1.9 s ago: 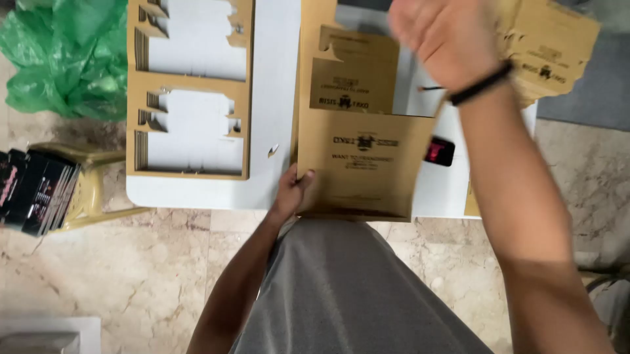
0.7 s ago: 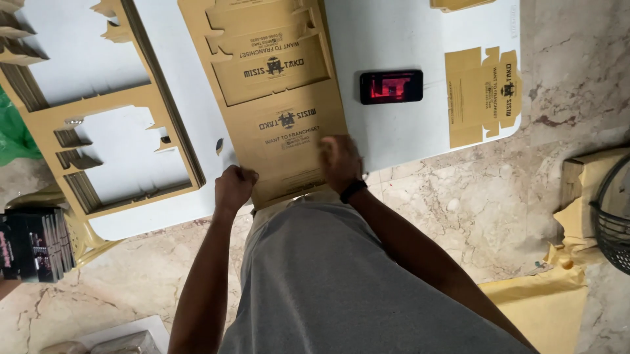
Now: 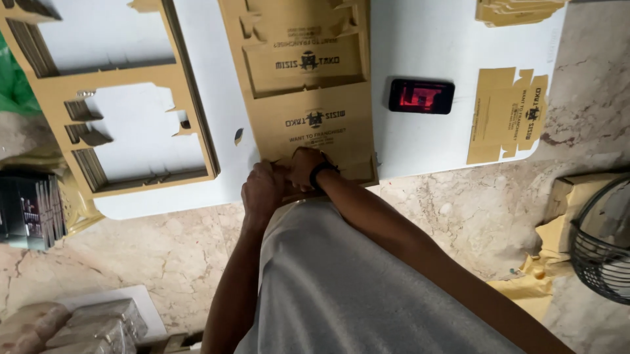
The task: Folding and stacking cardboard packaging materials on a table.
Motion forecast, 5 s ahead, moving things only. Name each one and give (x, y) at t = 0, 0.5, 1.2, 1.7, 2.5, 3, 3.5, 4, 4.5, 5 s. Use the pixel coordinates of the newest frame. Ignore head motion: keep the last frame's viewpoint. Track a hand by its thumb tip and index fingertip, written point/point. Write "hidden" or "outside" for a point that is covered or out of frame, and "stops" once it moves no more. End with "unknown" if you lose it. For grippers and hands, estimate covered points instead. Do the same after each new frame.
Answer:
left hand: (279, 172)/(267, 174) (283, 186)/(275, 181) (280, 199)/(287, 178) (281, 200)/(298, 203) (275, 193)/(264, 188) (345, 183)/(350, 135) (329, 165)/(356, 134) (301, 139)/(300, 132) (254, 117)/(244, 120) (264, 121)/(260, 132)
right hand: (278, 177)/(295, 189) (284, 173)/(293, 176) (304, 181)/(317, 183) (315, 189)/(331, 190) (379, 176)/(385, 194) (361, 181)/(352, 186) (367, 183)/(361, 200) (370, 185)/(374, 181) (350, 173)/(363, 161) (271, 130)/(279, 148)

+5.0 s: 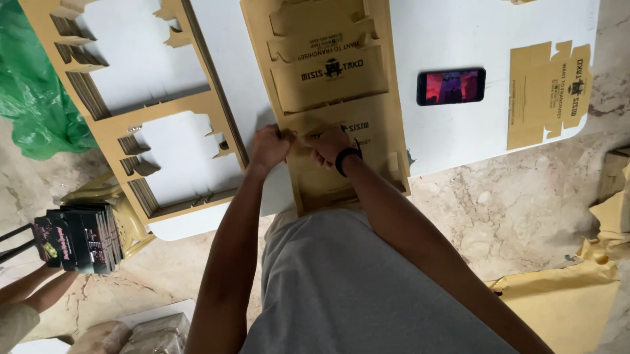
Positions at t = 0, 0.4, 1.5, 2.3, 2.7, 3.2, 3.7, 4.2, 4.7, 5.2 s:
left hand: (294, 133)/(291, 144) (297, 154)/(296, 154) (304, 144)/(290, 153) (297, 136)/(283, 145) (298, 116)/(297, 114) (306, 130)/(297, 138) (296, 158)/(288, 159) (302, 160)/(297, 159) (307, 177)/(289, 174) (308, 158)/(313, 168)
right hand: (302, 141)/(312, 157) (312, 156)/(321, 167) (308, 148)/(317, 159) (309, 136)/(312, 146) (305, 128)/(312, 143) (309, 138)/(316, 152) (306, 155)/(322, 170) (311, 154)/(320, 161) (301, 154)/(321, 164) (311, 157)/(324, 163)

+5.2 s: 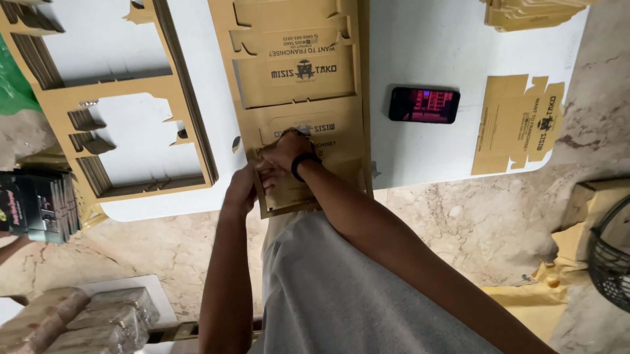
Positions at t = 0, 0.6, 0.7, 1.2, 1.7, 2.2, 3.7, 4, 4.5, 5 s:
left hand: (267, 157)/(273, 167) (262, 159)/(257, 166) (277, 149)/(264, 158) (268, 154)/(255, 156) (269, 144)/(258, 140) (288, 167)/(264, 137) (348, 122)/(296, 87) (340, 115)/(293, 87) (354, 138)/(307, 95) (344, 139)/(301, 100)
right hand: (267, 158)/(278, 166) (279, 163)/(290, 171) (278, 180)/(291, 181) (273, 156)/(284, 176) (260, 142)/(276, 158) (278, 137)/(282, 145) (337, 112)/(349, 123) (334, 108)/(347, 123) (359, 143)/(363, 132) (360, 150)/(362, 144)

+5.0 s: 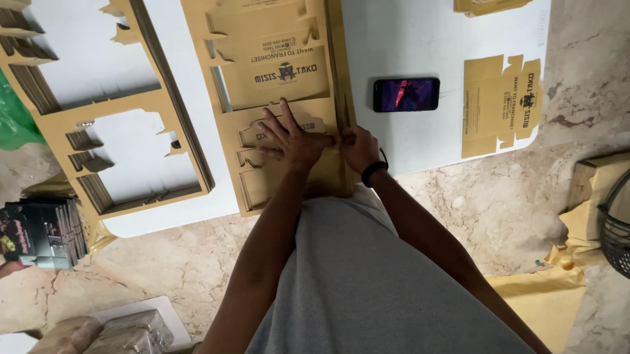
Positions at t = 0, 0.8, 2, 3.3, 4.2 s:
left hand: (326, 133)/(279, 99) (318, 118)/(278, 100) (311, 134)/(305, 105) (315, 155)/(312, 114) (317, 158)/(318, 121)
right hand: (343, 143)/(345, 137) (337, 144)/(347, 148) (326, 137)/(332, 149) (339, 125)/(345, 129) (327, 118)/(324, 130)

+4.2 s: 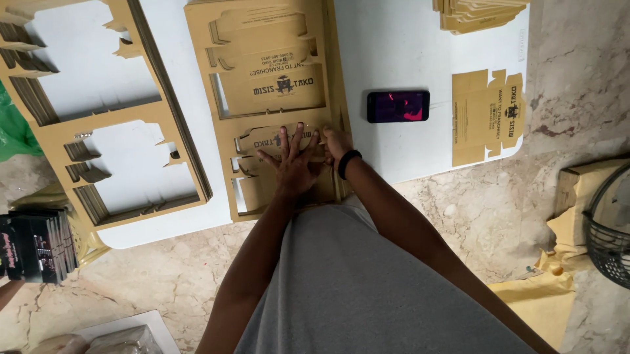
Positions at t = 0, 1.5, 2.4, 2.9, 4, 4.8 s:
die-cut cardboard sheet frame: (276, 118) (282, 113) (256, 144) (143, 165) outside (126, 117)
left hand: (317, 168)/(318, 133) (245, 140)/(229, 117) (217, 191)/(192, 153) (86, 214)/(40, 178) outside (88, 143)/(76, 125)
right hand: (325, 129)/(322, 141) (333, 116)/(325, 125) (306, 136)/(320, 78) (236, 157)/(233, 119) (105, 129)/(78, 83) (177, 125)/(178, 98)

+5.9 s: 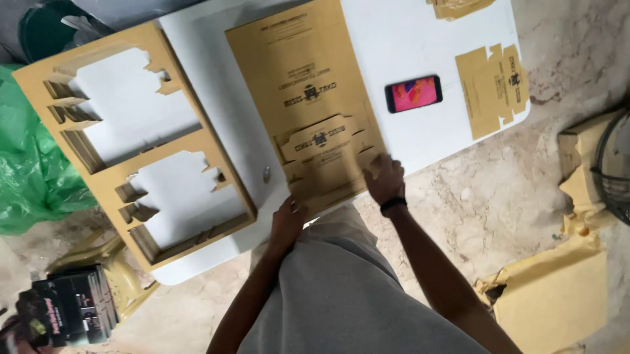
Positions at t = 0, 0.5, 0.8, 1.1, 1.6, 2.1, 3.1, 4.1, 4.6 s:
bunch of printed cardboard box blanks: (327, 163) (328, 162) (334, 161) (330, 159) (357, 165) (298, 161) (336, 156) (341, 167) (400, 120)
left hand: (308, 207)/(294, 196) (308, 188)/(295, 199) (328, 174)/(313, 177) (324, 198)/(319, 198) (344, 198)/(339, 197) (302, 208)/(294, 205) (332, 193)/(324, 187) (319, 178)/(304, 176) (390, 145)/(378, 146)
right hand: (366, 173)/(382, 156) (380, 165)/(378, 158) (382, 163)/(377, 160) (391, 160)/(380, 157) (408, 150)/(393, 125) (382, 169)/(372, 154) (381, 150)/(366, 140) (374, 146)/(367, 135) (448, 131)/(434, 115)

